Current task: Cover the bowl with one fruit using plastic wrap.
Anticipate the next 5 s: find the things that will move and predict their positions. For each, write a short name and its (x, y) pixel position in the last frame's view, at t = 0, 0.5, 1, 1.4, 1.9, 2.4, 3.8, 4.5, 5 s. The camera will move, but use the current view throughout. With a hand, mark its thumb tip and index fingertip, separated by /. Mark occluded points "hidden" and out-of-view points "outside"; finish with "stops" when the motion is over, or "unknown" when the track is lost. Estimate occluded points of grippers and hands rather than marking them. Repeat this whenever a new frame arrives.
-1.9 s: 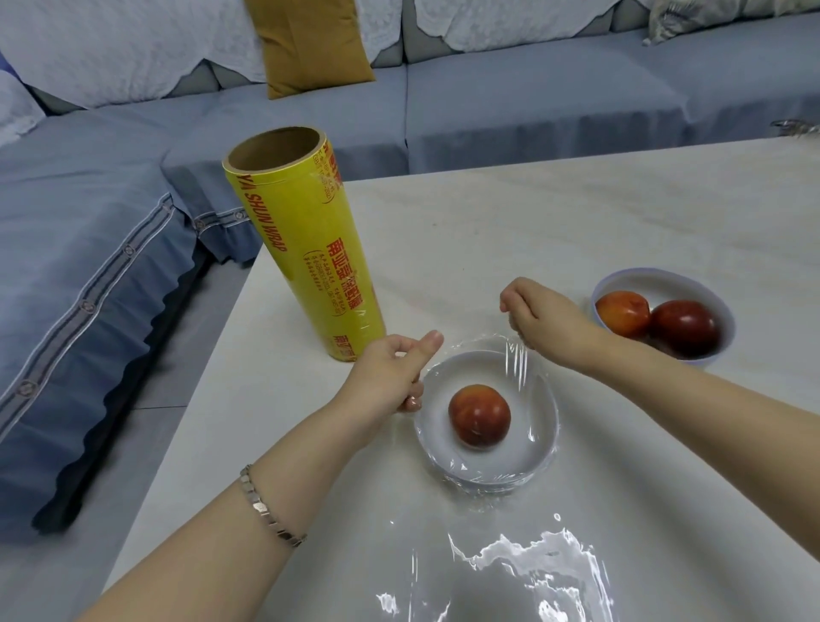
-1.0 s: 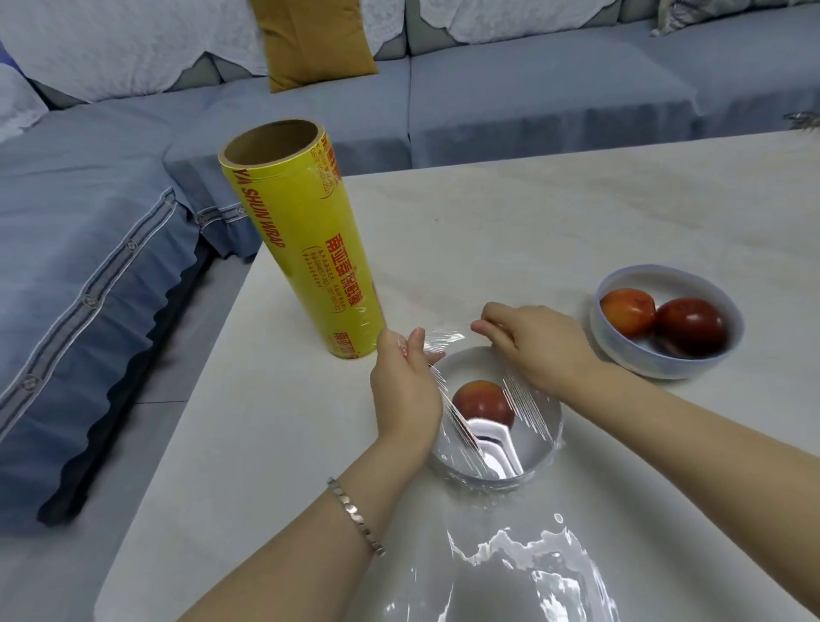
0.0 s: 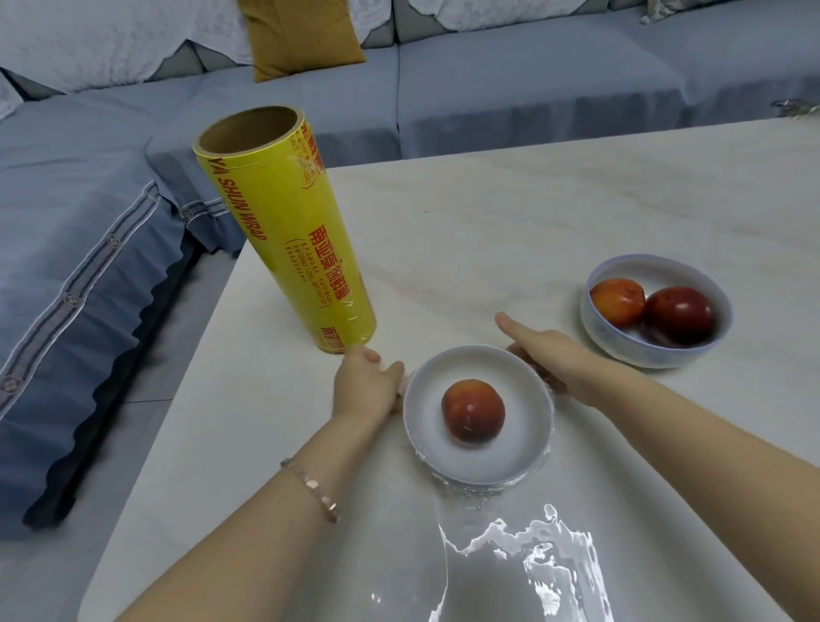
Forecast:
white ceramic bowl: (478, 417) (478, 416) (481, 408) (476, 401) (473, 405) (475, 401) (459, 399) (439, 404) (432, 412)
clear plastic wrap sheet: (478, 413) (494, 403) (497, 398) (487, 400) (492, 404) (494, 401) (480, 403) (451, 401) (454, 406)
red-yellow nectarine: (473, 410) (473, 410) (479, 405) (473, 398) (482, 401) (482, 400) (464, 402) (449, 409) (446, 416)
left hand: (401, 366)/(383, 360) (522, 481)/(467, 326) (521, 475)/(473, 328) (533, 439)/(444, 327) (525, 470)/(502, 330) (523, 460)/(500, 329) (505, 464)/(473, 325) (519, 437)/(425, 337) (487, 480)/(460, 329)
right hand: (485, 316)/(498, 362) (511, 300)/(517, 317) (540, 302)/(545, 312) (538, 346)/(516, 381) (557, 330)/(553, 348) (564, 339)/(560, 359) (562, 319)/(560, 337) (502, 365)/(495, 391) (506, 323)/(502, 339)

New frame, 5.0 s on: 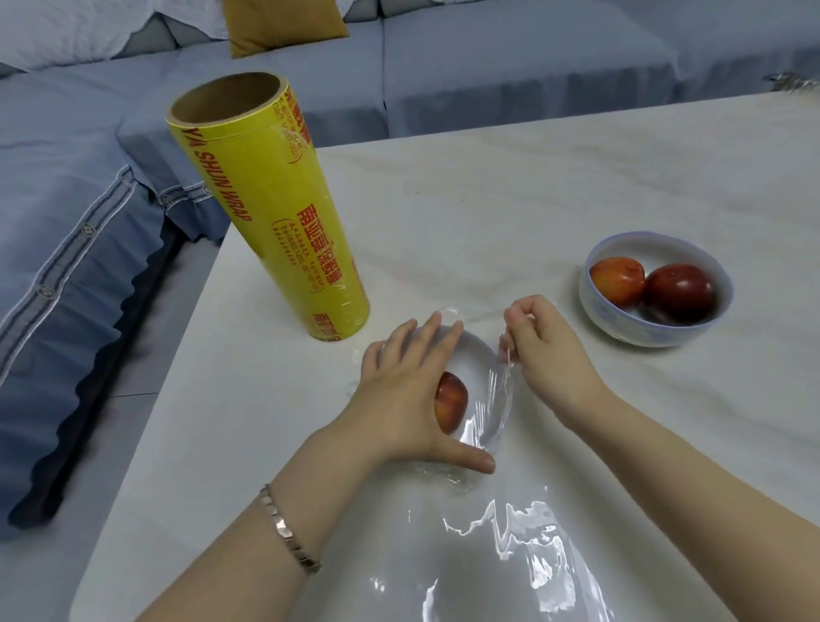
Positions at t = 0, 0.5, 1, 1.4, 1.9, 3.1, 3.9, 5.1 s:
white ceramic bowl: (433, 398) (441, 391) (440, 398) (442, 406) (442, 401) (490, 447) (519, 465) (525, 471)
clear plastic wrap sheet: (455, 391) (467, 387) (454, 395) (456, 402) (466, 403) (490, 439) (519, 445) (534, 467)
red-yellow nectarine: (447, 401) (451, 399) (455, 402) (452, 414) (454, 409) (491, 438) (516, 461) (521, 479)
left hand: (490, 465)/(459, 311) (498, 448)/(451, 309) (526, 422)/(427, 323) (500, 475)/(455, 321) (502, 458)/(447, 322) (452, 363)/(464, 370) (516, 411)/(504, 378) (511, 431)/(522, 387)
right hand: (507, 304)/(502, 321) (536, 304)/(534, 318) (535, 343)/(522, 392) (504, 346)/(507, 369) (547, 328)/(545, 348) (527, 400)/(524, 381) (505, 321)/(518, 338) (550, 339)/(569, 349)

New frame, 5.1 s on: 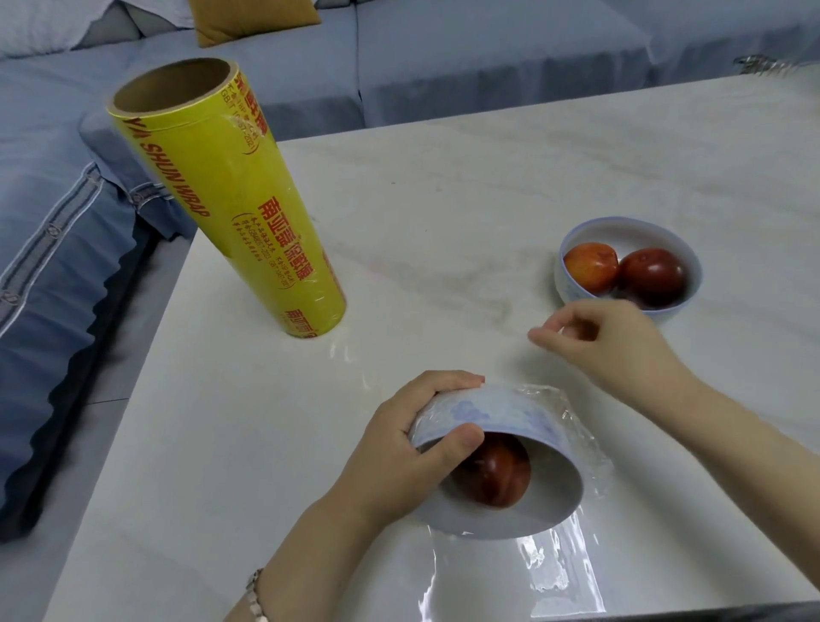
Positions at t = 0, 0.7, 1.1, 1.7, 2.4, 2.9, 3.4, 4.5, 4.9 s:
white ceramic bowl: (496, 462) (476, 451) (442, 454) (446, 457) (446, 460) (446, 463) (441, 463) (457, 453) (444, 459)
clear plastic wrap sheet: (505, 457) (483, 447) (443, 451) (453, 447) (452, 453) (450, 459) (448, 456) (457, 451) (447, 454)
red-yellow nectarine: (492, 469) (475, 459) (454, 458) (454, 465) (455, 470) (453, 472) (451, 473) (474, 452) (465, 456)
left hand: (481, 422)/(492, 377) (454, 394)/(442, 373) (441, 373)/(438, 373) (452, 392)/(453, 365) (454, 403)/(467, 370) (449, 411)/(471, 370) (439, 401)/(459, 375) (414, 376)/(424, 368) (415, 374)/(435, 370)
right hand: (523, 328)/(542, 337) (527, 353)/(525, 407) (455, 361)/(458, 375) (459, 344)/(480, 379) (453, 347)/(454, 348) (428, 363)/(435, 372) (444, 341)/(470, 363) (488, 367)/(480, 390) (467, 371)/(466, 380)

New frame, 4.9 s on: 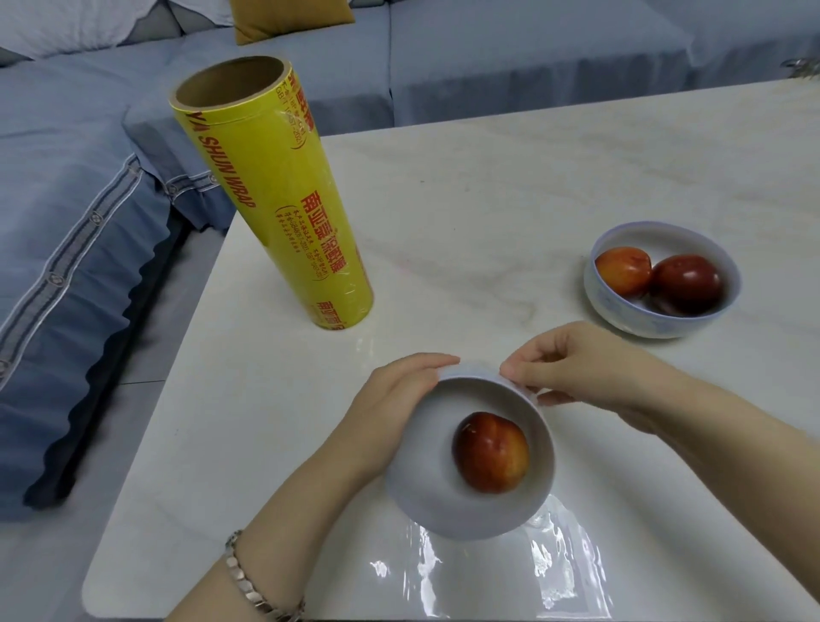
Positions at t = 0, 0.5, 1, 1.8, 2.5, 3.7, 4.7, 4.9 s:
white ceramic bowl: (470, 453) (469, 456) (470, 456) (466, 457) (466, 459) (456, 455) (445, 462) (444, 462)
clear plastic wrap sheet: (473, 449) (474, 447) (474, 449) (468, 456) (468, 458) (459, 455) (449, 459) (451, 457)
red-yellow nectarine: (491, 451) (488, 457) (489, 459) (487, 461) (487, 463) (480, 443) (468, 445) (464, 444)
left hand: (444, 368)/(464, 366) (463, 377)/(468, 365) (477, 383)/(480, 359) (462, 393)/(476, 367) (458, 390)/(473, 374) (427, 363)/(446, 368) (438, 367)/(450, 380) (431, 368)/(445, 391)
right hand: (495, 368)/(494, 377) (502, 348)/(506, 377) (478, 353)/(497, 368) (455, 353)/(463, 371) (511, 350)/(504, 345) (508, 410)/(477, 395) (490, 388)/(491, 411) (495, 370)/(506, 387)

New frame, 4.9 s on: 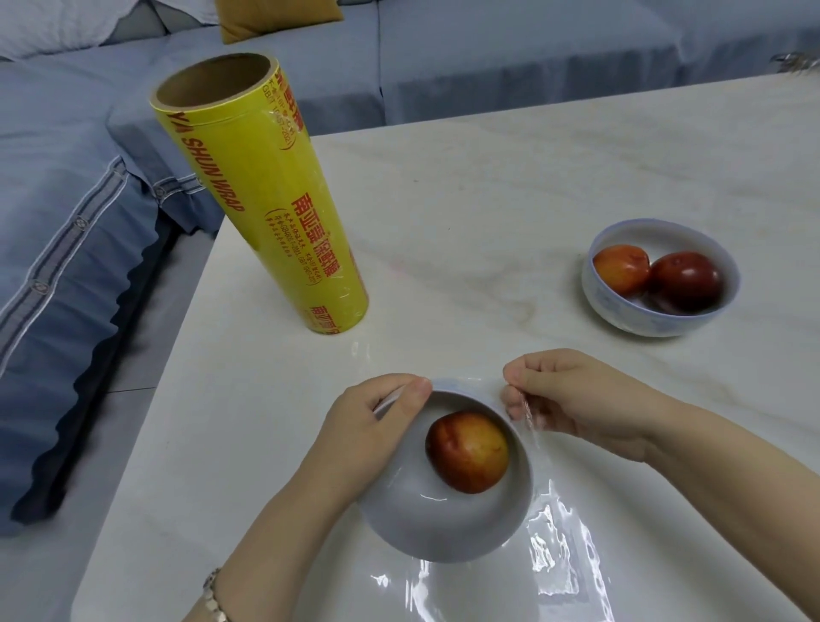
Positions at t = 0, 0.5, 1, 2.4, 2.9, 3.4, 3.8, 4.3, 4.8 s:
white ceramic bowl: (446, 471) (448, 472) (445, 472) (491, 460) (474, 471) (478, 475) (476, 475) stops
clear plastic wrap sheet: (452, 466) (451, 468) (447, 471) (492, 459) (479, 466) (482, 469) (482, 468) (476, 476) (475, 479)
red-yellow nectarine: (466, 451) (469, 453) (465, 454) (504, 434) (489, 442) (492, 448) (492, 450) (488, 452) (485, 456)
left hand: (431, 374)/(444, 397) (434, 384)/(453, 390) (422, 386)/(438, 394) (417, 371)/(450, 376) (469, 378)/(471, 382) (466, 393)/(479, 381) (472, 396)/(490, 380) (462, 402)/(477, 379) (457, 406)/(469, 382)
right hand: (495, 374)/(507, 392) (447, 356)/(465, 377) (433, 364)/(445, 390) (530, 377)/(535, 400) (524, 345)/(529, 373) (517, 377)/(536, 399) (536, 377)/(510, 366) (467, 371)/(476, 375) (464, 371)/(486, 383)

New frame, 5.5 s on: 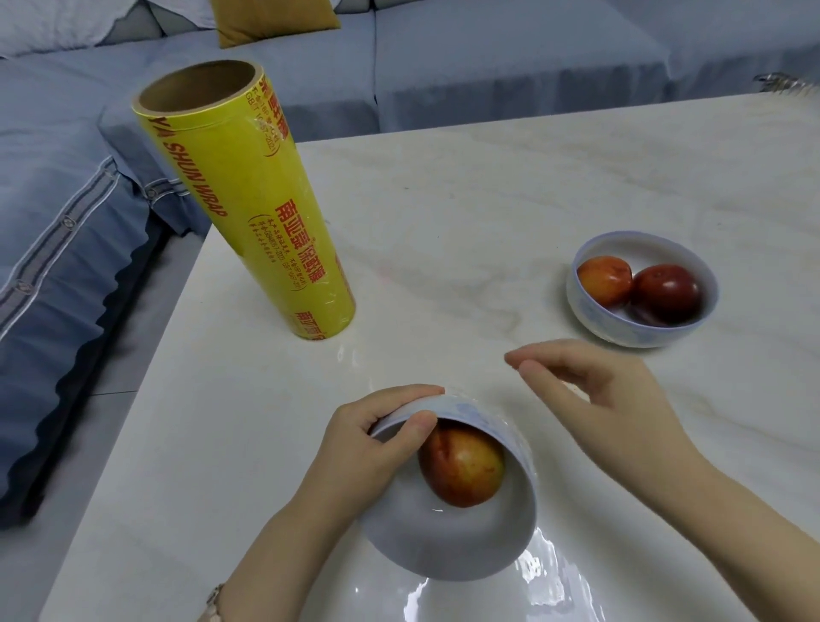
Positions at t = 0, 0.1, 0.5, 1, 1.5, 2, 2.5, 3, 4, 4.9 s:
red-yellow nectarine: (461, 464) (463, 465) (455, 453) (445, 442) (450, 451) (455, 462) (449, 460) (448, 469) (431, 439) (427, 453)
left hand: (433, 417)/(447, 390) (433, 418)/(449, 392) (423, 396)/(430, 392) (412, 383)/(437, 376) (431, 394)/(443, 400) (449, 411)/(472, 398) (433, 406)/(465, 400) (427, 416)/(452, 403) (381, 385)/(418, 390) (433, 390)/(448, 382)
right hand: (507, 365)/(500, 364) (483, 395)/(472, 390) (480, 400)/(464, 434) (486, 396)/(470, 408) (492, 366)/(498, 397) (482, 386)/(519, 409) (466, 385)/(462, 388) (446, 400)/(471, 415) (500, 391)/(487, 451) (462, 388)/(478, 414)

